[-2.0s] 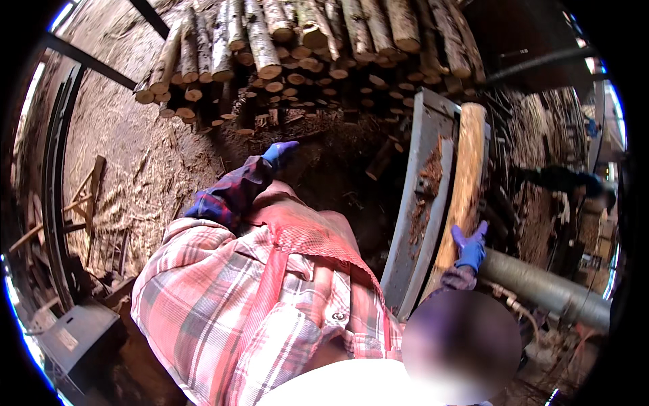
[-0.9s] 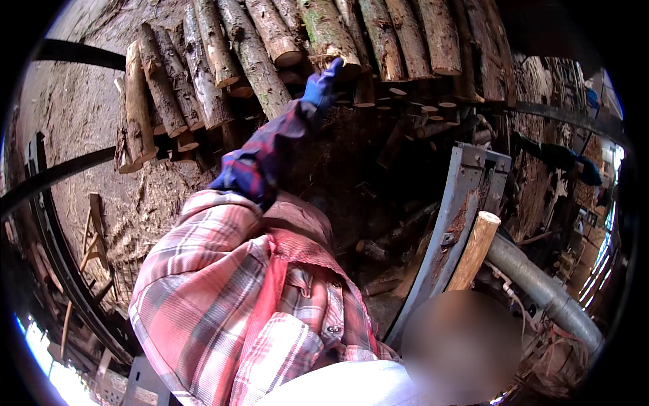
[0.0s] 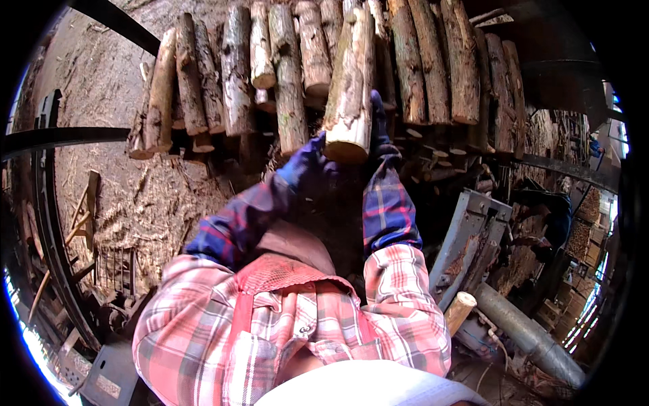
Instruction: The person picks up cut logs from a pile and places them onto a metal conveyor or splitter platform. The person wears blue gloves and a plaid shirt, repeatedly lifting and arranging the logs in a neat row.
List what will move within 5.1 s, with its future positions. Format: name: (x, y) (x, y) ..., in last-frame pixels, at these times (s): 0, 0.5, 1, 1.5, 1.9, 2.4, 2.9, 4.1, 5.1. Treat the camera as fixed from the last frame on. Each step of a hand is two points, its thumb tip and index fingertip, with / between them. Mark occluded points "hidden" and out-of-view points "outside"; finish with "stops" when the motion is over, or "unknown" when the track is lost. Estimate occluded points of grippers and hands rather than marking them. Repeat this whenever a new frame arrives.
thick log with peeling bark: (350, 86) (391, 224) (495, 304) (478, 295) (457, 307) stops
long mossy log: (289, 81) (289, 81) (289, 81) (289, 81) (287, 80) (297, 130) (449, 263) (476, 279) (438, 277)
thick grey-barked log: (236, 71) (236, 71) (236, 71) (236, 71) (236, 71) (236, 71) (236, 71) (236, 71) (218, 98)
left hand: (320, 135)/(345, 139) (354, 181)/(366, 178) (463, 282)/(465, 266) (277, 229)/(266, 228) (238, 214)/(238, 210) (243, 160)/(222, 133) (406, 257)/(425, 220) (286, 193)/(278, 194) (209, 170)/(220, 166)
right hand: (373, 93)/(351, 93) (361, 257)/(370, 222) (483, 293)/(500, 284) (465, 276)/(491, 277) (292, 131)/(326, 105) (350, 171)/(320, 173) (410, 278)/(427, 255) (463, 284)/(489, 281) (258, 108)/(234, 120)

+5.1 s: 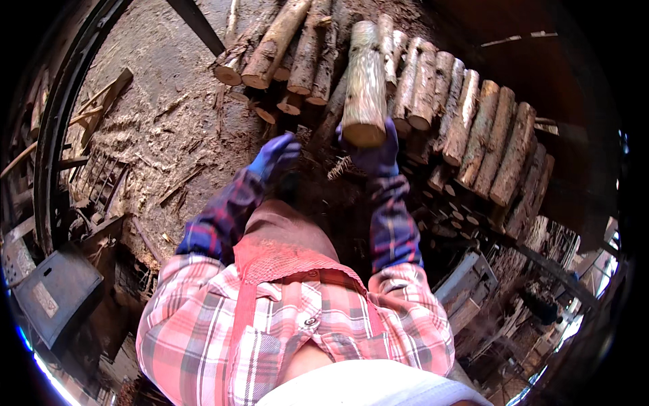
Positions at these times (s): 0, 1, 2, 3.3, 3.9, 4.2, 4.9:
thick grey-barked log: (365, 86) (422, 336) (478, 268) hidden (419, 324) stops
thick rough brown log: (512, 152) (512, 152) hidden (493, 90) (443, 192) (435, 216) (481, 246)
left hand: (287, 136)/(296, 138) (415, 340)/(418, 329) (436, 210)/(434, 194) (385, 109)/(382, 108) (452, 165)/(451, 168) (445, 181)/(447, 175) (414, 185)/(414, 169)
right hand: (390, 120)/(354, 112) (386, 320)/(397, 314) (445, 286)/(473, 285) (487, 108)/(490, 109) (385, 229)/(416, 227) (417, 275)/(431, 244) (445, 281)/(475, 279)

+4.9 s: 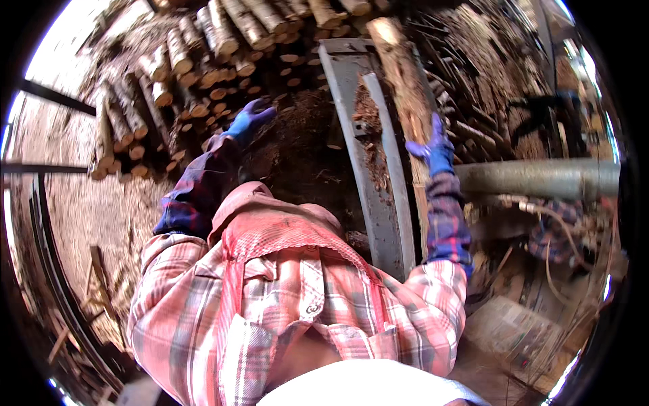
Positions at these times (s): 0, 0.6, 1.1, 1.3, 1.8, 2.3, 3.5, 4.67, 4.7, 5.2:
thick rough brown log: (406, 86) (417, 100) (417, 100) (417, 100) (417, 100) (417, 100) hidden hidden hidden hidden
mossy reddish-brown log: (250, 17) (250, 17) (251, 14) (248, 16) (224, 33) (253, 45) (358, 121) stops
brown log with pale stripe: (221, 27) (221, 27) (221, 27) (221, 27) (221, 27) (221, 27) (221, 27) (254, 112) (254, 108) (376, 32)
left hand: (273, 111)/(269, 103) (240, 129)/(243, 131) (200, 138)/(204, 142) (213, 124)/(217, 126) (217, 49)/(231, 48) (246, 51)/(263, 54) (203, 154)/(205, 157) (245, 86)/(259, 90) (247, 84)/(263, 88) (293, 67)/(299, 63)
right hand: (411, 147)/(436, 115) (276, 49)/(293, 22) (272, 46)/(278, 28) (265, 51)/(276, 28) (238, 52)/(236, 63) (257, 91)/(269, 78) (263, 40)/(273, 24) (261, 139)/(278, 127) (267, 133)/(280, 127) (369, 56)/(395, 38)

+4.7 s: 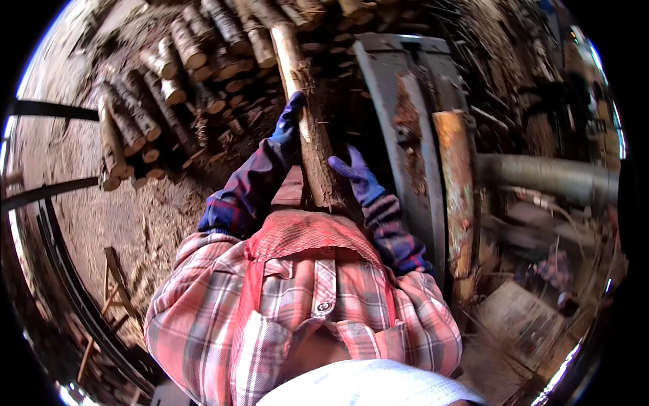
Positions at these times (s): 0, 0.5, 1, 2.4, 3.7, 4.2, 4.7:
brown log with pale stripe: (308, 122) (450, 55) (424, 63) (437, 160) (437, 160) hidden hidden
reddish log with a knot: (188, 44) (188, 44) (188, 44) (237, 85) (419, 62) (437, 92) (413, 93)
slim pale orange log: (166, 57) (166, 57) (166, 57) (166, 57) (166, 57) (160, 62) (125, 75)
left hand: (300, 94)/(317, 98) (371, 91)/(370, 80) (253, 148)/(256, 156) (230, 76)/(226, 67) (253, 128)/(256, 129) (150, 78)/(150, 83) (129, 60)/(127, 64)
right hand: (333, 159)/(337, 143) (441, 82)/(463, 60) (432, 107)/(457, 87) (285, 105)/(269, 101) (425, 99)/(442, 80) (437, 128)/(455, 117) (417, 127)/(440, 114)

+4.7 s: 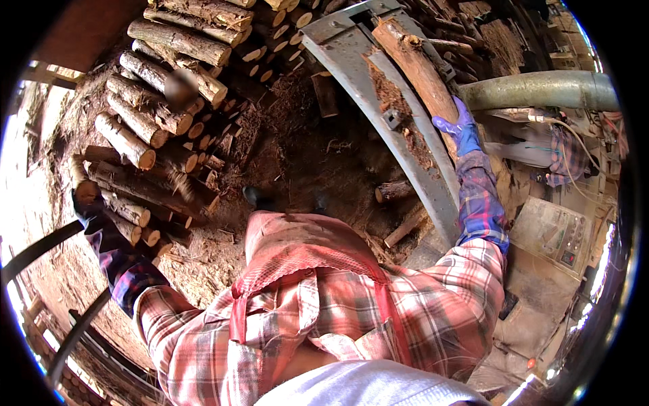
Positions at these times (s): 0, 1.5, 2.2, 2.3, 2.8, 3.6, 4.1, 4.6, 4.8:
reddish log with a knot: (421, 81) (478, 196) (478, 196) hidden hidden hidden hidden hidden hidden
slim pale orange log: (81, 181) (500, 217) (502, 170) (472, 225) (488, 225) (451, 120) (443, 144) stops
knobbly pinkish-brown log: (147, 104) (147, 104) (147, 104) (147, 104) (147, 104) (147, 104) (147, 104) (138, 106) (177, 131)
left hand: (76, 161)/(77, 165) (437, 209)/(434, 198) (403, 153)/(396, 114) (393, 151)/(416, 123) (437, 157)/(470, 149) (280, 182)/(251, 173) (244, 199)/(232, 194) (188, 211)/(190, 209) (169, 163)/(176, 157)
right hand: (435, 119)/(451, 96) (474, 194)/(472, 183) (423, 145)/(406, 135) (470, 138)/(447, 125) (437, 182)/(434, 140) (458, 158)/(474, 137) (215, 134)/(210, 91) (176, 110)/(176, 115) (221, 134)/(209, 161)

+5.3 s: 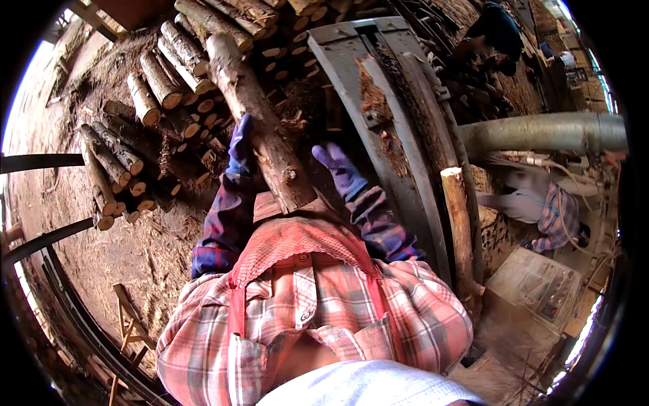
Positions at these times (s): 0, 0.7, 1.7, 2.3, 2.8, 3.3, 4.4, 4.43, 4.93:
knobbly pinkish-brown log: (259, 122) (415, 102) (452, 245) (452, 245) (452, 245) (430, 244) (462, 285) (465, 287) (492, 300)
greenish-grey log: (211, 22) hidden (208, 17) (246, 53) (492, 218) (499, 345) (457, 321) (456, 321) (520, 230)
left hand: (242, 122)/(250, 114) (389, 134)/(376, 113) (203, 162)/(202, 158) (232, 55)/(244, 50) (466, 157)/(485, 134) (442, 207)/(452, 202) (452, 262)/(475, 263) (451, 271)/(475, 269) (496, 208)/(504, 202)
right hand: (305, 155)/(305, 145) (447, 149)/(477, 139) (245, 53)/(255, 26) (249, 102)/(253, 86) (424, 226)/(455, 216) (442, 337)/(458, 345) (415, 319)/(418, 313) (415, 319)/(417, 310) (385, 237)/(399, 234)

